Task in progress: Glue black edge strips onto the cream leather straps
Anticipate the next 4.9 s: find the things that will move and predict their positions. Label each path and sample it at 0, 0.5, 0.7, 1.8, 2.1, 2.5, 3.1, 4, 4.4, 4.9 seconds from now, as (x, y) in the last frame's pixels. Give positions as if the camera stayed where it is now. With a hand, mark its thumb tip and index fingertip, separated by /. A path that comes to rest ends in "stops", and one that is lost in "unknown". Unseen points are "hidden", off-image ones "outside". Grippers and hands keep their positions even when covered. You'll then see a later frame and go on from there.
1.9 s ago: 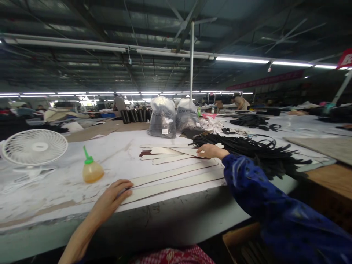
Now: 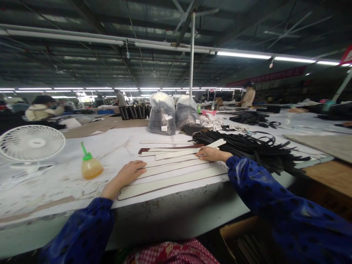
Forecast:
cream leather strap: (175, 155) (175, 155) (171, 155) (165, 161) (166, 162) (168, 161) (168, 161) (170, 158) stops
left hand: (145, 169)/(146, 164) (142, 169)/(144, 165) (143, 172)/(145, 167) (142, 172)/(145, 168) (142, 173)/(145, 168) (142, 173)/(145, 168) (137, 171)/(138, 165) (130, 183)/(131, 180) (134, 189)/(135, 182) (132, 179)/(135, 177)
right hand: (201, 158)/(195, 156) (198, 150)/(197, 150) (185, 155)/(179, 152) (192, 152)/(188, 154) (202, 160)/(199, 157) (201, 153)/(199, 152) (207, 155)/(203, 155) (215, 161)/(213, 163) (218, 164)/(215, 164) (217, 164)/(214, 162)

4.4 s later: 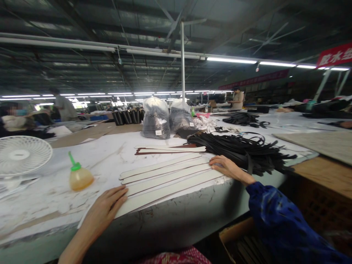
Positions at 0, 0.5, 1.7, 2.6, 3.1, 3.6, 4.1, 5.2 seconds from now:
glue bottle with green nozzle: (80, 178) (80, 178) (80, 178) (80, 178) (86, 177) (88, 172) (155, 179) (159, 165)
left hand: (128, 197)/(130, 190) (127, 187)/(130, 184) (122, 182)/(125, 176) (126, 195)/(131, 186) (96, 166)/(77, 167) (90, 160)/(84, 160) (150, 191)/(144, 169) (119, 205)/(122, 206)
right hand: (213, 167)/(211, 166) (213, 166)/(210, 165) (213, 166)/(209, 163) (215, 160)/(210, 159) (219, 159)/(216, 155) (218, 158)/(213, 155) (170, 176)/(157, 177) (166, 164)/(164, 162)

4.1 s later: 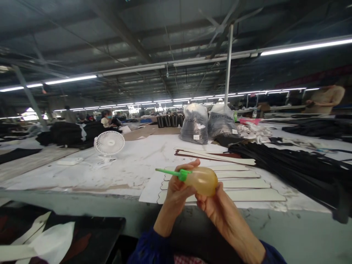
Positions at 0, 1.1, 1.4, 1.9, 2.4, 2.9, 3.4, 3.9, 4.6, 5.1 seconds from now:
glue bottle with green nozzle: (201, 180) (203, 169) (194, 170) (181, 157) (178, 171) (180, 172) (181, 169) (180, 173) (178, 176) (178, 177)
left hand: (199, 190)/(193, 169) (164, 195)/(166, 196) stops
right hand: (217, 182)/(202, 179) (210, 169)/(208, 168) (198, 168)/(195, 166) (176, 166)/(183, 147) (180, 171)/(179, 160) (177, 173)/(184, 164) (180, 170)/(181, 162) (176, 177)/(180, 166) (174, 180)/(180, 170) (174, 181)/(181, 171)

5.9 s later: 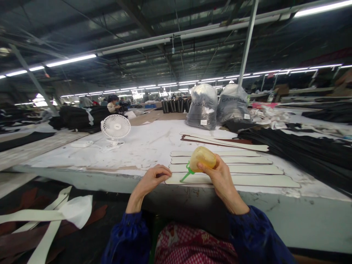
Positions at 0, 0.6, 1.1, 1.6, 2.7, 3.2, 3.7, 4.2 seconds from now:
glue bottle with green nozzle: (202, 160) (215, 160) (227, 160) (245, 162) (302, 169) (331, 173) outside (330, 171)
right hand: (198, 162)/(203, 156) (211, 162)/(216, 156) (224, 162)/(228, 158) (242, 163)/(245, 159) (299, 169)/(302, 166) (325, 171)/(332, 169) outside (327, 167)/(327, 165)

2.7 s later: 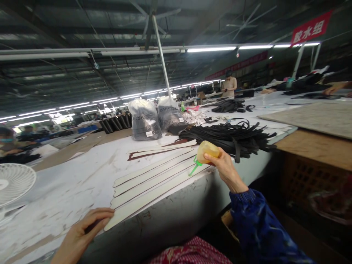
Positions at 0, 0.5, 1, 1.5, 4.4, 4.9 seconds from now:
glue bottle with green nozzle: (207, 153) (219, 148) (231, 144) (217, 148) hidden hidden
right hand: (204, 154)/(208, 150) (216, 149)/(220, 145) (227, 145)/(233, 142) (214, 147)/(217, 144) unknown

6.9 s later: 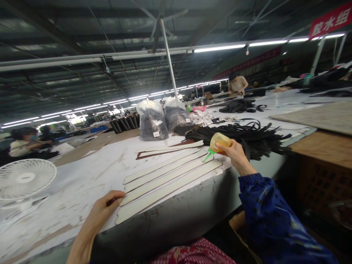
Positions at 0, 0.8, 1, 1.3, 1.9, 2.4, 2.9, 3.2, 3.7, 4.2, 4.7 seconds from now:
glue bottle with green nozzle: (219, 143) (202, 139) (170, 142) (139, 155) (136, 161) (140, 160) (149, 156) (156, 154) (166, 150) (176, 147) (188, 143)
left hand: (124, 198)/(125, 196) (121, 195)/(121, 194) (118, 195)/(120, 194) (117, 194)/(121, 185) (123, 195)/(126, 184) stops
right hand: (215, 143)/(223, 141) (199, 139)/(200, 137) (166, 143)/(166, 140) (133, 158)/(137, 154) (129, 163)/(132, 159) (133, 163)/(137, 158) (144, 158)/(146, 154) (151, 156)/(153, 153) (162, 152)/(164, 148) (172, 148)/(173, 145) (183, 144)/(185, 141)

